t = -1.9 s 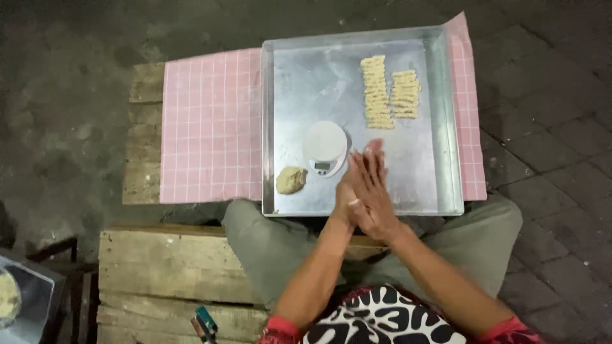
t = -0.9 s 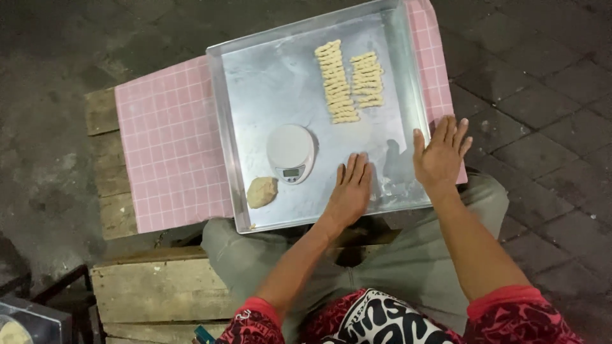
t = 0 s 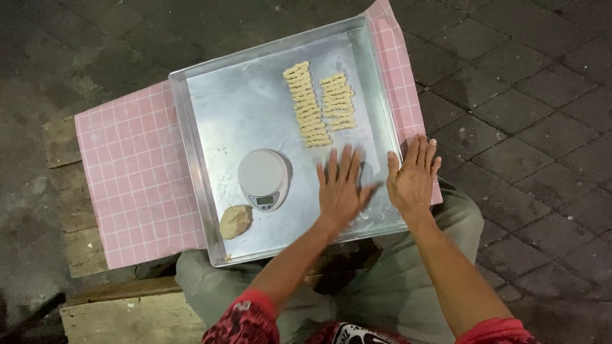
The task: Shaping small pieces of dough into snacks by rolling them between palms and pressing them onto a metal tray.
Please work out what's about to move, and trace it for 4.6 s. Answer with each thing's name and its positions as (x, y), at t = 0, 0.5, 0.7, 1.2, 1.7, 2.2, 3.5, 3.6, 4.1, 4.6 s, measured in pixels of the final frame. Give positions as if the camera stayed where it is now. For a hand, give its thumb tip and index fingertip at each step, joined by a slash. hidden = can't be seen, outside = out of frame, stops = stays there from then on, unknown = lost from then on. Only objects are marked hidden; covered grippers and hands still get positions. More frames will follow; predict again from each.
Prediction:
left hand: (376, 185)/(358, 152) (373, 168)/(356, 136) (380, 188)/(364, 154) (386, 202)/(374, 164) (379, 171)/(361, 136) (392, 200)/(365, 162) (333, 181)/(329, 163) (338, 191)/(337, 163) (341, 219)/(336, 188) (327, 183)/(327, 179)
right hand: (392, 153)/(413, 139) (391, 156)/(415, 140) (393, 155)/(416, 140) (391, 154)/(415, 140) (389, 155)/(415, 141) (392, 153)/(416, 137) (347, 180)/(345, 169) (339, 188)/(343, 166) (349, 209)/(354, 184) (351, 177)/(350, 170)

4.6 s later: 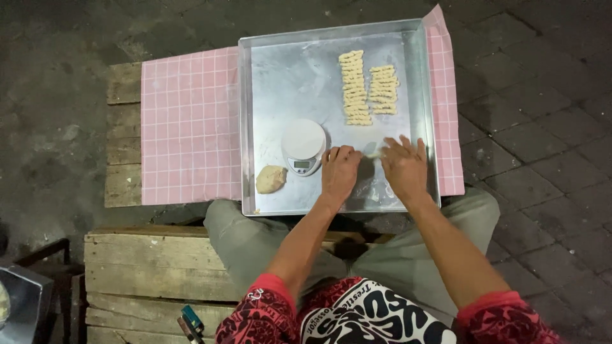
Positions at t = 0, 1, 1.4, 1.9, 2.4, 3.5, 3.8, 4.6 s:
small dough piece: (372, 155) (372, 164) (365, 177) (359, 180) stops
left hand: (359, 159)/(359, 156) (361, 167)/(360, 164) (353, 185)/(346, 178) (353, 180)/(351, 176) (354, 180)/(353, 179) (355, 180)/(347, 178) (349, 180)/(344, 175) (354, 177)/(353, 181)
right hand: (382, 156)/(383, 150) (385, 176)/(388, 173) (372, 175)/(374, 171) (362, 182)/(363, 177) (358, 187)/(361, 181) (358, 183)/(364, 173) stops

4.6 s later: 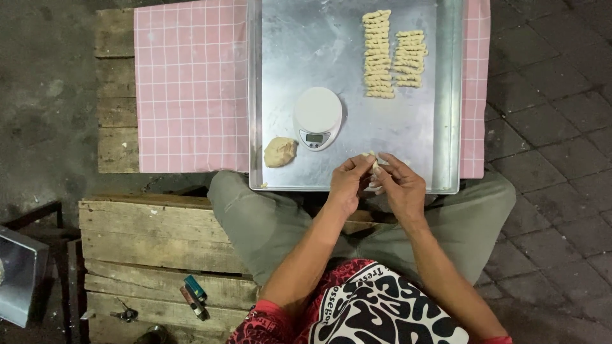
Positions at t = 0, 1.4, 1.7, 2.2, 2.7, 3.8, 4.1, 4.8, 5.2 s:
small dough piece: (375, 161) (369, 162) (368, 162) (368, 165) (376, 163) (410, 29) stops
left hand: (373, 157)/(370, 161) (365, 155)/(363, 150) (365, 157)/(363, 151) (361, 158)/(361, 153) (360, 157)/(357, 153) (362, 160)/(358, 152) (363, 161)/(359, 156) (352, 163)/(352, 153) (289, 159)/(275, 139)
right hand: (377, 168)/(382, 154) (370, 175)/(373, 157) (370, 174)/(372, 155) (372, 175)/(374, 164) (381, 170)/(386, 159) (444, 22)/(432, 14) (427, 36)/(425, 38) (388, 172)/(389, 159) (386, 166)/(389, 159)

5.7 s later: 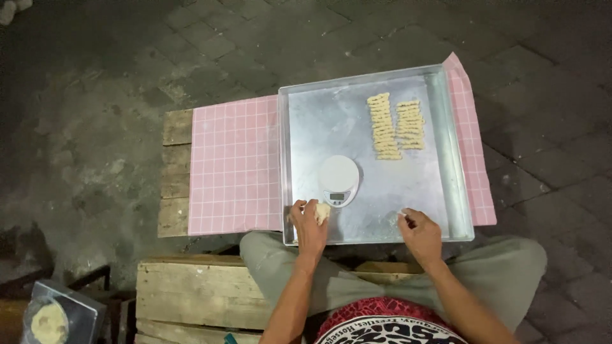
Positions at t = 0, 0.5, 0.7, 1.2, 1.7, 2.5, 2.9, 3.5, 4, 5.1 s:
large dough lump: (319, 212) (355, 222) (355, 222) (362, 224) (312, 214) stops
small dough piece: hidden hidden hidden hidden (388, 222) (337, 172) (371, 207) (394, 241) (391, 238) (398, 240)
left hand: (324, 221)/(315, 203) (358, 227)/(353, 209) (358, 230)/(353, 210) (357, 227)/(350, 207) (324, 220)/(305, 205) (339, 174)/(329, 167) (368, 204)/(370, 204) (389, 246)/(388, 237) (390, 239)/(386, 233) (390, 236)/(393, 238)
right hand: (401, 216)/(404, 212) (360, 227)/(366, 216) (361, 220)/(367, 212) (367, 221)/(370, 218) (390, 225)/(393, 217) (423, 235)/(422, 231) (402, 236)/(407, 226) (396, 241)/(398, 235) (391, 243)/(392, 234) (398, 245)/(399, 228)

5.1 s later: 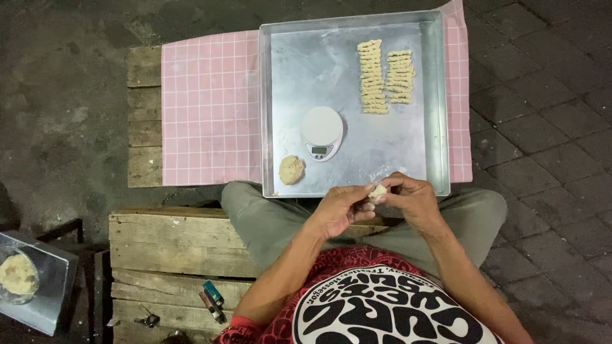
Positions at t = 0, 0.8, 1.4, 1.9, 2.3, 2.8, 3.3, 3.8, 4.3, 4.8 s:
small dough piece: (378, 193) (381, 187) (379, 192) (370, 186) hidden hidden hidden (378, 168) hidden hidden
left hand: (370, 189)/(373, 192) (372, 184)/(375, 184) (373, 188)/(377, 193) (366, 181)/(374, 188) (377, 178)/(388, 173) (368, 154)/(396, 154) (367, 167)/(371, 150) (375, 159)/(383, 156) (376, 168)/(377, 166) (413, 157)/(407, 130)
right hand: (376, 199)/(379, 181) (376, 193)/(381, 176) (370, 197)/(373, 185) (365, 198)/(366, 186) (374, 191)/(376, 141) (361, 183)/(367, 132) (382, 155)/(388, 130) (399, 137)/(416, 109) (438, 127)/(465, 122) (437, 129)/(462, 124)

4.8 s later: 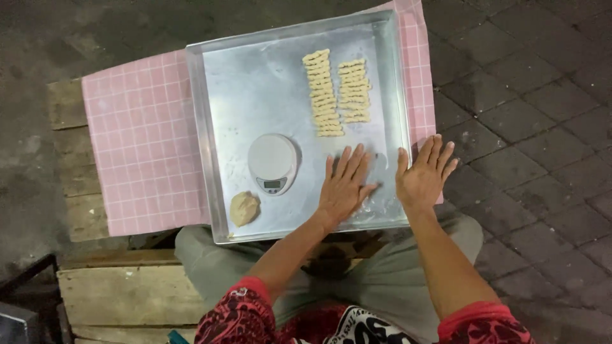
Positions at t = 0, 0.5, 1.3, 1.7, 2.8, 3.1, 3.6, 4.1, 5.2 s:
left hand: (377, 185)/(368, 154) (380, 196)/(366, 160) (386, 178)/(373, 143) (387, 201)/(374, 162) (392, 176)/(375, 142) (391, 179)/(375, 144) (388, 163)/(370, 129) (394, 158)/(378, 119) (385, 203)/(366, 168)

